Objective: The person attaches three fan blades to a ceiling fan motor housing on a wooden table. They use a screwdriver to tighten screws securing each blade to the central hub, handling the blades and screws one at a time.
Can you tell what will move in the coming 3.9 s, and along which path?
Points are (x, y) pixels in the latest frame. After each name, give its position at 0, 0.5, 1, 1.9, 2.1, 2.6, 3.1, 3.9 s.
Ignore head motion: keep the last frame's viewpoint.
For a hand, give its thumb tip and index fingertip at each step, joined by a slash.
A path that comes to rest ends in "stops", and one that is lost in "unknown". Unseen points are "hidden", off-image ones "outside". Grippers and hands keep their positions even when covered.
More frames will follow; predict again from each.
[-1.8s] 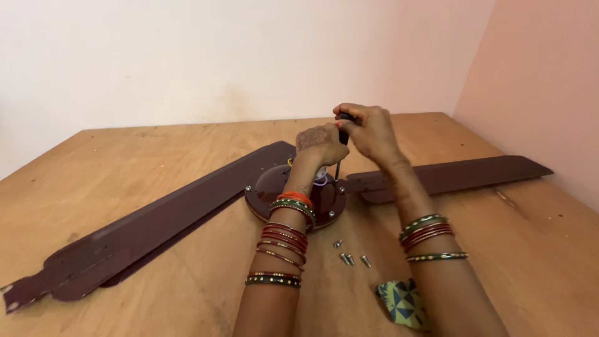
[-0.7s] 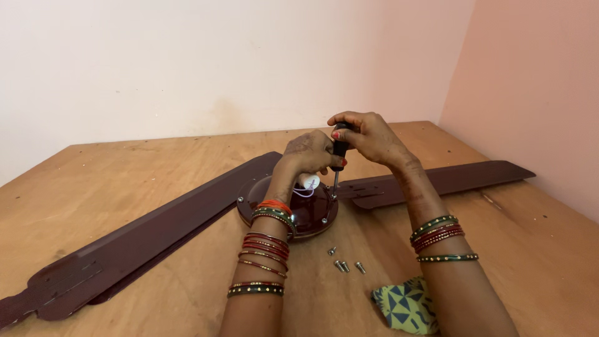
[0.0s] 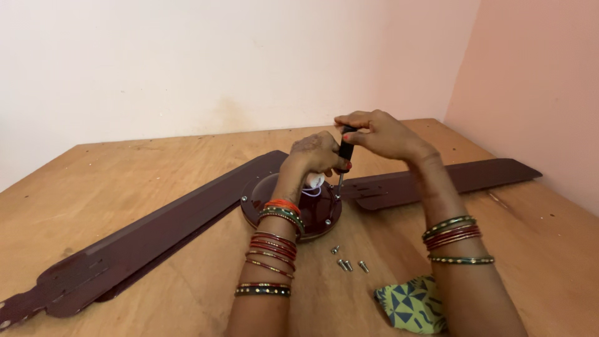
black-handled screwdriver: (344, 157) (344, 158) (342, 160) (345, 160) (342, 162) (339, 162) (351, 129) (389, 186)
maroon fan motor housing: (291, 206) (290, 206) (290, 207) (291, 207) (292, 206) (289, 207) (294, 204) (303, 221)
maroon fan blade: (447, 179) (447, 179) (447, 179) (447, 179) (447, 179) (447, 179) (447, 179) (387, 155)
left hand: (349, 168)/(338, 166) (355, 167)/(341, 162) (351, 167)/(337, 166) (353, 170)/(342, 164) (362, 163)/(344, 163) (352, 168)/(340, 162) (330, 151)/(316, 125) (311, 178)/(309, 183)
right hand: (340, 137)/(331, 118) (333, 133)/(355, 134) (351, 134)/(339, 128) (343, 137)/(351, 139) (342, 134)/(358, 146) (335, 132)/(351, 138) (363, 95)/(358, 105) (358, 216)/(348, 183)

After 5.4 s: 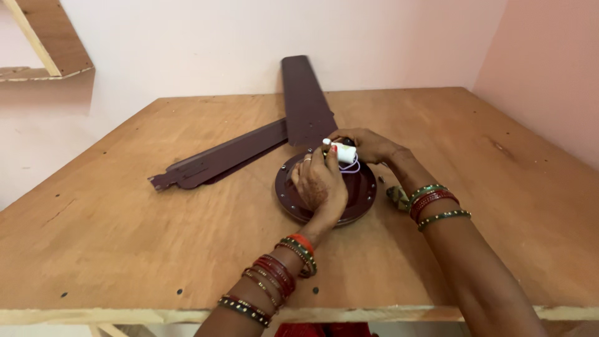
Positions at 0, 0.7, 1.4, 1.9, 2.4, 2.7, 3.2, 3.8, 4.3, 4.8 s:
black-handled screwdriver: (354, 145) (407, 182) (403, 149) (401, 153) (407, 155) (411, 167) (408, 151) stops
maroon fan motor housing: (326, 189) (322, 185) (334, 162) (337, 160) (337, 154) stops
maroon fan blade: (305, 101) (277, 123) (275, 109) (272, 111) (275, 108) stops
maroon fan blade: (236, 153) (236, 153) (236, 153) (236, 153) (236, 153) (236, 153) (233, 156) (237, 152) (177, 154) (210, 100)
left hand: (332, 150)/(324, 148) (331, 162)/(318, 142) (343, 138)/(327, 126) (347, 134)/(333, 128) (344, 127)/(332, 122) (305, 127)/(305, 125) (263, 161)/(238, 152) (265, 158)/(231, 147) (213, 159)/(168, 147) (223, 107)/(185, 74)
right hand: (340, 156)/(326, 144) (357, 218)/(354, 169) (379, 170)/(352, 145) (381, 169)/(364, 142) (381, 165)/(374, 143) (389, 175)/(388, 160) (352, 133)/(352, 113) (336, 133)/(340, 102) (338, 132)/(348, 114) (326, 120)/(342, 116)

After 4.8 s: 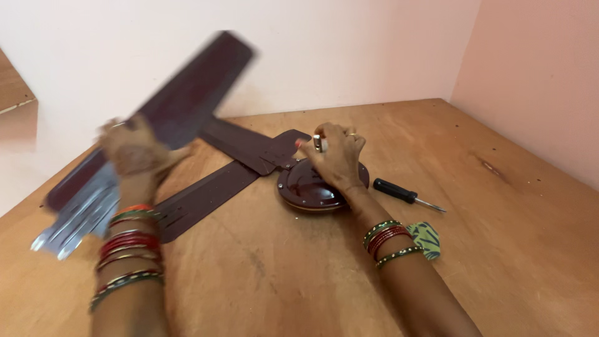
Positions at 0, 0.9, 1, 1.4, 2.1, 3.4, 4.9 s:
maroon fan motor housing: (322, 184) (321, 185) (321, 185) (321, 185) (321, 185) (331, 176) (325, 180)
maroon fan blade: (150, 136) (448, 144) (461, 150) (455, 174) stops
maroon fan blade: (208, 193) (208, 193) (224, 179) (220, 187) (216, 189) (157, 119) (428, 126)
left hand: (178, 136)/(126, 102) (232, 178)/(205, 163) (228, 199)/(194, 190) (225, 206)/(187, 192) (203, 194)/(180, 187) (130, 118)/(109, 134) (329, 143)/(327, 141)
right hand: (300, 146)/(319, 140) (449, 142)/(442, 161) (450, 147)/(447, 166) (444, 148)/(442, 164) (294, 121)/(319, 101) (319, 122)/(325, 114) (429, 128)/(446, 139)

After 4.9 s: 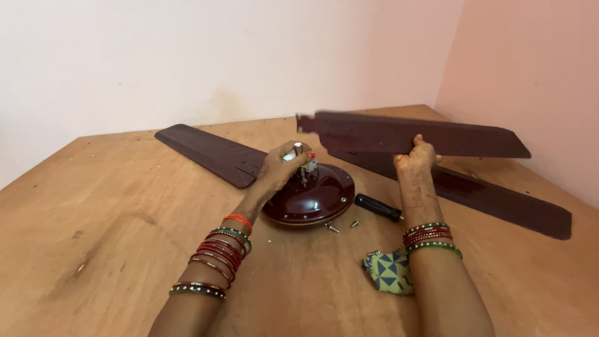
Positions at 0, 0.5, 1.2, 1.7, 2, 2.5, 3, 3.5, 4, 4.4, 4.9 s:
maroon fan blade: (213, 154) (201, 152) (178, 170) (179, 168) (179, 165) (195, 165) (201, 161) stops
maroon fan blade: (416, 136) (406, 149) (403, 153) (412, 153) (420, 151) (419, 159) (420, 158) (424, 158) (424, 155) (418, 157) (420, 160)
left hand: (311, 155)/(309, 152) (299, 154)/(288, 154) (300, 155)/(289, 157) (299, 156)/(288, 155) (298, 157)/(287, 154) (297, 162)/(289, 160) (325, 133)/(311, 120) (336, 173)/(333, 169) (343, 174)/(337, 166) stops
right hand: (417, 135)/(435, 146) (407, 148)/(416, 148) (375, 152)/(390, 151) (388, 157)/(420, 161) (401, 158)/(437, 161) (404, 168)/(437, 169) (401, 167)/(432, 174) (408, 164)/(434, 160) (392, 121)/(392, 118) (355, 227)/(342, 217) (358, 159)/(354, 157)

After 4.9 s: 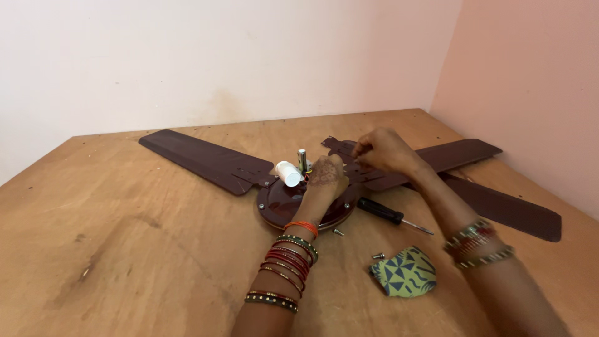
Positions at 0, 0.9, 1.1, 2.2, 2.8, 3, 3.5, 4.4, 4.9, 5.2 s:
left hand: (345, 177)/(338, 167) (343, 169)/(337, 166) (343, 167)/(337, 165) (340, 169)/(336, 161) (338, 165)/(334, 163) stops
right hand: (362, 160)/(358, 158) (349, 167)/(334, 162) (350, 166)/(333, 160) (349, 168)/(341, 165) (345, 169)/(343, 167) (349, 168)/(346, 169) (344, 170)/(344, 168) (345, 169)/(342, 165) (345, 171)/(348, 168) (347, 168)/(347, 169)

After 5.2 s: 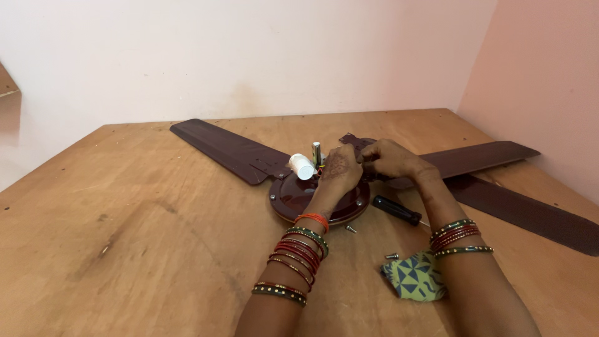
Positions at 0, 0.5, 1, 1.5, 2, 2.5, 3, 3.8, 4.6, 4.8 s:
maroon fan motor housing: (319, 196) (319, 197) (326, 196) (325, 201) (318, 201) (310, 203) stops
maroon fan blade: (228, 150) (228, 150) (227, 151) (205, 153) (203, 161) stops
left hand: (357, 162)/(351, 157) (354, 120)/(354, 108) (334, 166)/(326, 156) (328, 162)/(321, 157) (322, 163)/(292, 140) (348, 164)/(346, 152) (342, 165)/(346, 157) (347, 173)/(345, 171) stops
right hand: (364, 166)/(365, 167) (363, 171)/(373, 166) (363, 190)/(364, 169) (361, 189)/(352, 172) (362, 185)/(354, 169) (359, 167)/(358, 166) (349, 170)/(347, 166) (351, 169)/(344, 163) stops

